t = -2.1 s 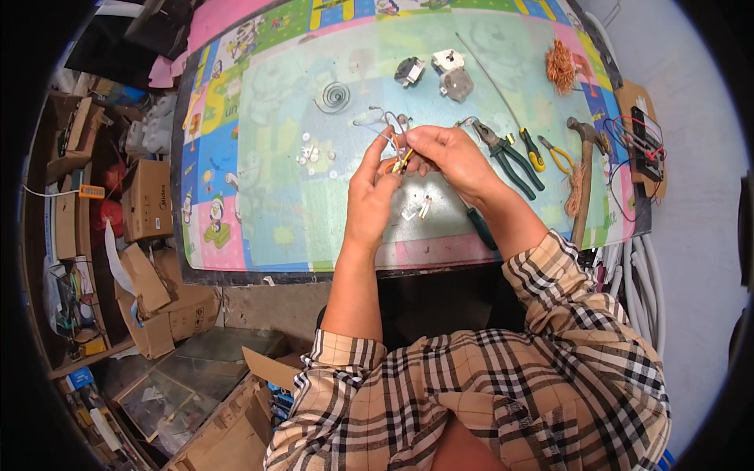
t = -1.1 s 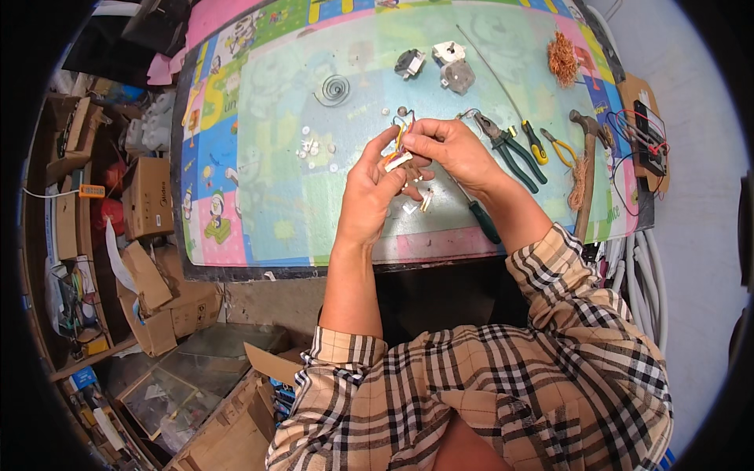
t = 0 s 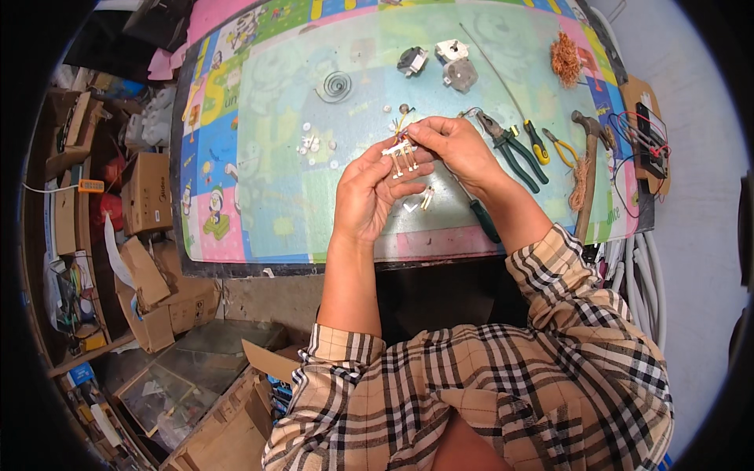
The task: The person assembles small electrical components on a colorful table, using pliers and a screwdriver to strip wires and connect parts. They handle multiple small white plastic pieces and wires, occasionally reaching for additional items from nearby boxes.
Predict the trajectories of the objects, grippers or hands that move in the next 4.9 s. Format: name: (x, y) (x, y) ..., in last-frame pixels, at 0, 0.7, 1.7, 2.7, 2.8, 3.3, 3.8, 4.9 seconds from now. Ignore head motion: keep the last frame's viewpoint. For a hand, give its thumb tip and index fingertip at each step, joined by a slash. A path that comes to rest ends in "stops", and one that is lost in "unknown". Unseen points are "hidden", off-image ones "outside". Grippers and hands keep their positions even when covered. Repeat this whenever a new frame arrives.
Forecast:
bundle of wires with white switch contacts: (399, 146) (397, 147) (378, 175) (372, 170) (373, 170) (392, 161) (376, 180) (372, 169)
left hand: (386, 154)/(406, 138) (387, 154)/(405, 138) (348, 140)/(366, 136) (338, 150)/(341, 129) (344, 152)/(346, 126) (375, 154)/(377, 146) (349, 147)/(360, 146) (304, 153)/(311, 147)
right hand: (410, 128)/(406, 140) (411, 128)/(401, 143) (415, 197)/(417, 197) (426, 199)/(430, 200) (427, 199)/(431, 200) (426, 208)/(424, 209) (425, 207)/(423, 208) (430, 185)/(435, 182)

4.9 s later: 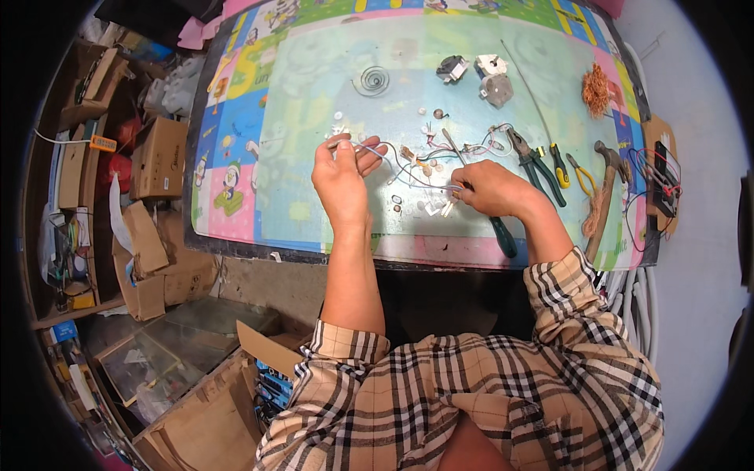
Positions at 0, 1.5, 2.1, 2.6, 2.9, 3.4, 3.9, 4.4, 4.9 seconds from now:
bundle of wires with white switch contacts: (406, 168) (430, 159) (438, 154) (441, 154) (444, 157) (445, 163) (443, 159) (439, 157) (415, 163)
left hand: (343, 141)/(350, 137) (424, 156)/(417, 145) (437, 160)/(418, 128) (432, 162)/(415, 126) (437, 164)/(420, 121) (444, 167)/(427, 121) (441, 164)/(423, 124) (432, 161)/(418, 130) (383, 146)/(381, 143)
right hand: (458, 192)/(463, 190) (435, 174)/(431, 160) (439, 172)/(435, 183) (440, 175)/(433, 185) (439, 179)/(437, 188) (444, 181)/(443, 186) (442, 179)/(437, 184) (437, 175)/(435, 178) (439, 182)/(444, 184)

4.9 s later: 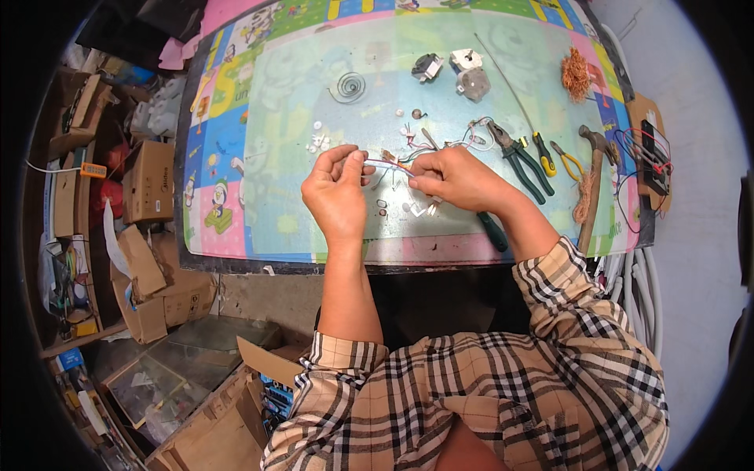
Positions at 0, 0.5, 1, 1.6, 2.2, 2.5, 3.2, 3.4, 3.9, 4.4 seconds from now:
bundle of wires with white switch contacts: (391, 166) (397, 165) (402, 170) (415, 164) (412, 169) (410, 171) (402, 168) (404, 166) (330, 134) (324, 161)
small yellow-handled pliers: (568, 160) (568, 160) (568, 160) (568, 160) (562, 155) (563, 156) (554, 155) (518, 174) (505, 183) (492, 191)
left hand: (357, 153)/(356, 149) (376, 186)/(375, 176) (398, 206)/(387, 208) (397, 181)/(403, 192) (420, 190)/(428, 183) (421, 203)/(427, 199) (391, 209)/(392, 219) (390, 188)/(396, 194) (338, 157)/(348, 152) (339, 180)/(340, 170)
right hand: (417, 182)/(423, 184) (427, 162)/(424, 159) (415, 181)/(413, 175) (455, 137)/(450, 121) (556, 168)/(566, 150) (566, 158)/(572, 152) (546, 151)/(542, 153) (499, 179)/(502, 183) (480, 161)/(481, 147) (473, 132)/(475, 124)

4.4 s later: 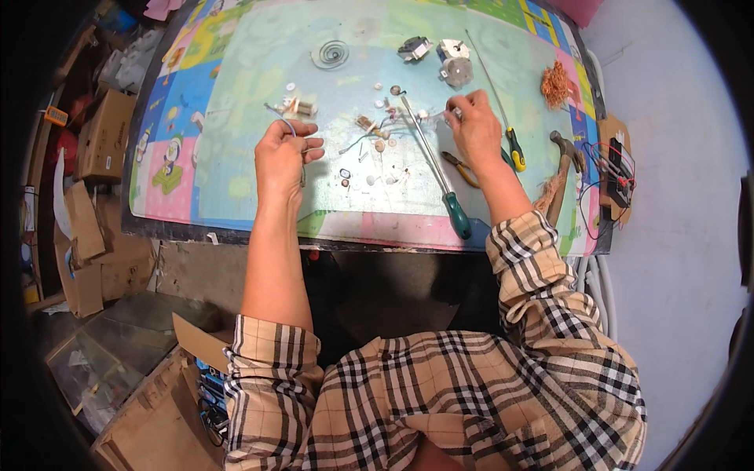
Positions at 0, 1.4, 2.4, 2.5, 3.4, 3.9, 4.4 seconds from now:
bundle of wires with white switch contacts: (291, 115) (323, 118) (330, 104) (348, 112) (384, 107) (380, 103) (359, 108)
left hand: (303, 138)/(306, 128) (329, 119)/(343, 119) (349, 121)/(361, 132) (355, 123)/(362, 132) (398, 160)/(398, 137) (345, 110)/(369, 110) (369, 108)/(382, 124)
right hand: (448, 115)/(451, 107) (414, 136)/(419, 123) (442, 92)/(438, 97) (447, 93)/(441, 99) (402, 121)/(393, 100) (411, 100)/(395, 97) (384, 119)/(363, 104)

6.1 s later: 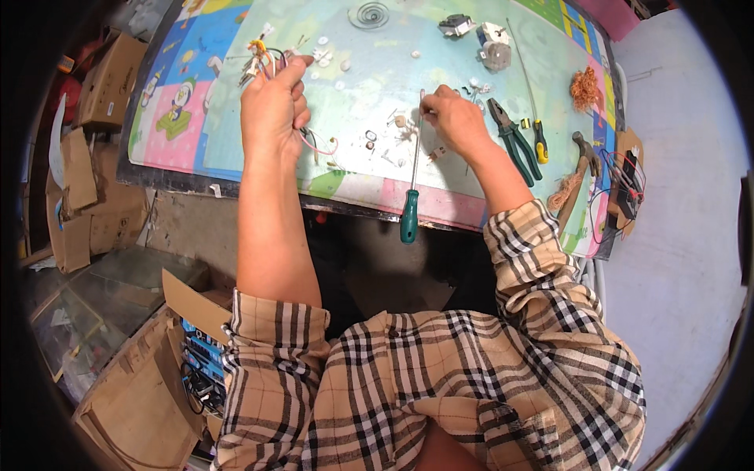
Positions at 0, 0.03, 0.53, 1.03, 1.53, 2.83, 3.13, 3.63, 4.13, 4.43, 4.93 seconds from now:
bundle of wires with white switch contacts: (271, 65) (275, 63) (401, 84) (303, 52) (295, 50) (306, 59) (319, 59) (336, 69) (321, 88) (304, 68) (332, 65)
left hand: (303, 59)/(310, 60) (308, 59)/(315, 60) (425, 110)/(421, 101) (322, 60)/(330, 65) (306, 56)/(314, 67) (315, 64)/(322, 83) (330, 69)/(337, 84) (332, 59)/(347, 68) (305, 55)/(323, 61) (295, 52)/(313, 57) (306, 53)/(359, 63)
right hand: (431, 114)/(426, 111) (434, 111)/(429, 107) (417, 95)/(410, 102) (438, 146)/(438, 135) (448, 146)/(450, 140) (477, 97)/(484, 93) (460, 99)/(465, 96) (380, 108)/(359, 118) (386, 101)/(362, 127) (381, 132)/(363, 126) (374, 136)/(365, 131)

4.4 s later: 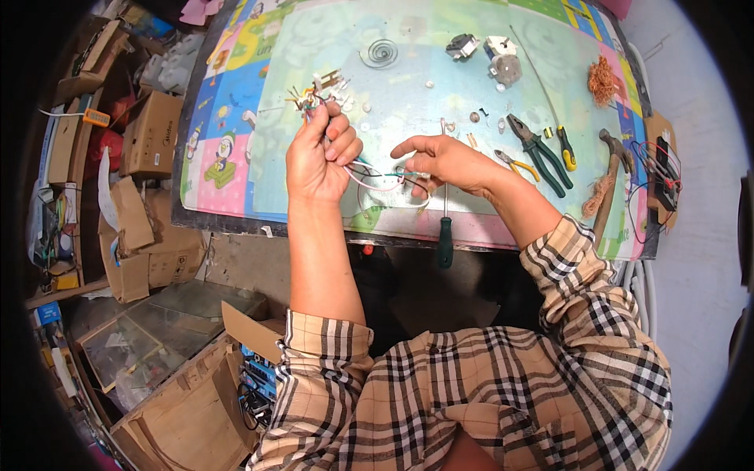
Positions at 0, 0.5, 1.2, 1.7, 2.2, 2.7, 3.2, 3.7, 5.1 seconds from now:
bundle of wires with white switch contacts: (330, 118) (351, 114) (347, 121) (363, 113) (390, 128) (382, 122) (438, 163) (403, 113) (413, 118)
left hand: (319, 105)/(335, 108) (328, 106)/(374, 108) (340, 109)/(356, 107) (370, 128)/(371, 132) (395, 129)/(402, 141) (377, 126)/(384, 132) (441, 171)/(442, 177) (397, 119)/(399, 131) (418, 141)/(424, 145)
right hand: (409, 164)/(394, 161) (403, 169)/(395, 165) (404, 158)/(402, 154) (446, 129)/(442, 125) (432, 129)/(431, 136) (430, 149)/(434, 145) (442, 140)/(432, 143) (423, 136)/(424, 142) (429, 132)/(424, 124)

